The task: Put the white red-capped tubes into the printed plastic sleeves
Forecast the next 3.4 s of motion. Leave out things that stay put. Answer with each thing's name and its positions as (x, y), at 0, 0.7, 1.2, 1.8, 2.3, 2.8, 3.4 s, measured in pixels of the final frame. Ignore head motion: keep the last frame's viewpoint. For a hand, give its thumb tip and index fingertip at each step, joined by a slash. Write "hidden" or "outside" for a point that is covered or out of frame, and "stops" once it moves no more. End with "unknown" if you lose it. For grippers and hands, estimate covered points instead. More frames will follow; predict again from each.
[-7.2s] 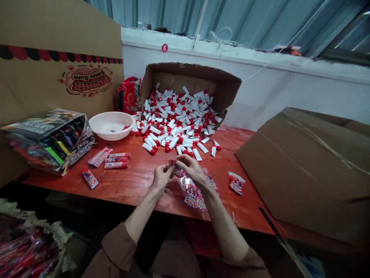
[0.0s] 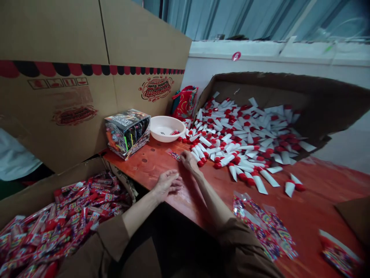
printed plastic sleeve: (175, 155) (182, 173) (227, 185) (218, 171) (222, 173) (219, 173) (217, 173)
white red-capped tube: hidden hidden (291, 188) (264, 181) (252, 189) (250, 196) (234, 191)
left hand: (180, 173)/(177, 173) (189, 173)/(188, 174) (239, 185)/(234, 192) (216, 165)/(215, 171) (222, 172)/(222, 175) (221, 174)/(221, 178) (234, 186)/(234, 190)
right hand: (181, 155)/(180, 155) (191, 178)/(192, 173) (243, 193)/(237, 202) (262, 179)/(266, 183) (251, 197)/(249, 193) (248, 201)/(247, 196) (231, 198)/(226, 199)

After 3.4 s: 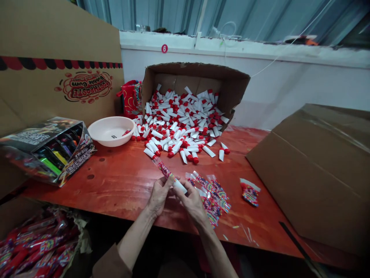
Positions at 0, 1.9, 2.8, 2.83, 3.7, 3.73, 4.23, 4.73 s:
printed plastic sleeve: hidden (214, 177) (185, 174) (185, 174) (168, 172) (168, 173) (167, 173) (174, 181)
white red-capped tube: hidden hidden (200, 159) (200, 159) (195, 185) (194, 186) (187, 189) (179, 188)
left hand: (174, 177)/(178, 179) (117, 204)/(115, 195) (184, 170)/(183, 175) (183, 169)/(182, 175) (166, 170)/(168, 174) (166, 170)/(167, 174) (173, 175)/(172, 178) (180, 186)/(180, 182)
right hand: (176, 188)/(175, 189) (216, 176)/(218, 180) (195, 158)/(195, 165) (198, 154)/(198, 159) (204, 194)/(200, 190) (203, 195)/(198, 191) (199, 200)/(193, 193) (185, 192)/(183, 195)

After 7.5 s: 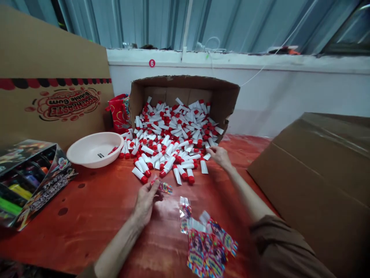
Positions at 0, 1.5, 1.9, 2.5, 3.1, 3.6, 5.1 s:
printed plastic sleeve: (162, 186) (153, 162) (146, 171) (125, 239) (124, 255) (127, 245) hidden
heap of white red-capped tubes: (172, 139) (171, 152) (170, 155) (168, 158) stops
left hand: (159, 178)/(160, 183) (158, 162)/(153, 163) (150, 164)/(147, 165) (128, 240)/(130, 235) (122, 251)/(129, 243) (132, 257)/(136, 248) outside
right hand: (205, 147)/(205, 150) (185, 158)/(187, 152) (189, 173)/(190, 163) unknown

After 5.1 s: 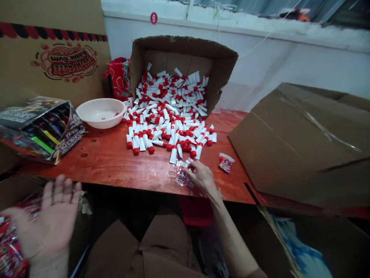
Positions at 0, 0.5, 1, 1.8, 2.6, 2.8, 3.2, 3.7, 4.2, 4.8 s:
printed plastic sleeve: (186, 166) (185, 170) (182, 163) (164, 156) (155, 167) (154, 163) (156, 167) (146, 161) (141, 158) (141, 156)
white red-capped tube: (173, 154) (173, 154) (173, 154) (173, 154) (173, 154) (173, 154) (173, 154) (173, 155) (167, 157) (161, 167)
left hand: (39, 195)/(62, 183) (175, 167)/(175, 166) (188, 164)/(186, 161) (163, 163)/(156, 158) (162, 168)/(160, 168) (159, 166)/(161, 167) (157, 164)/(158, 168) (146, 158)/(148, 163) (142, 156)/(145, 159) (146, 157)/(149, 160)
right hand: (184, 168)/(189, 170) (191, 172)/(194, 175) (185, 160)/(185, 162) (167, 166)/(169, 168) (161, 170)/(162, 169) (163, 168)/(163, 170) (166, 164)/(165, 172) (172, 152)/(173, 149) (167, 163)/(167, 155) (164, 171)/(158, 164)

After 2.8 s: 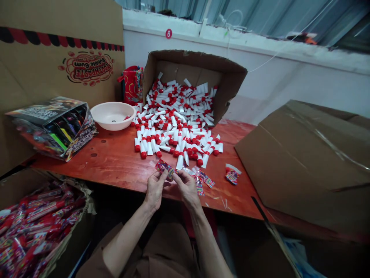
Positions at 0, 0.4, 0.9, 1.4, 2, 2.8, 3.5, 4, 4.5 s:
printed plastic sleeve: (164, 168) (165, 172) (155, 166) (151, 162) (152, 160) (157, 160) (164, 172) (156, 168) hidden
white red-capped tube: (180, 161) (180, 161) (180, 162) (176, 163) (169, 173) (168, 171) (166, 174) (156, 168) hidden
left hand: (169, 171)/(170, 173) (167, 169)/(167, 173) (156, 163)/(156, 167) (152, 160)/(154, 164) (156, 161)/(159, 165) (165, 165)/(167, 166) (164, 167)/(169, 166) (158, 167)/(160, 168) unknown
right hand: (172, 174)/(172, 175) (175, 170)/(173, 178) (179, 159)/(181, 156) (176, 169)/(176, 162) (173, 177)/(168, 169) (168, 175)/(168, 173) (170, 185)/(169, 192) (173, 186)/(171, 189) (181, 164)/(182, 166)

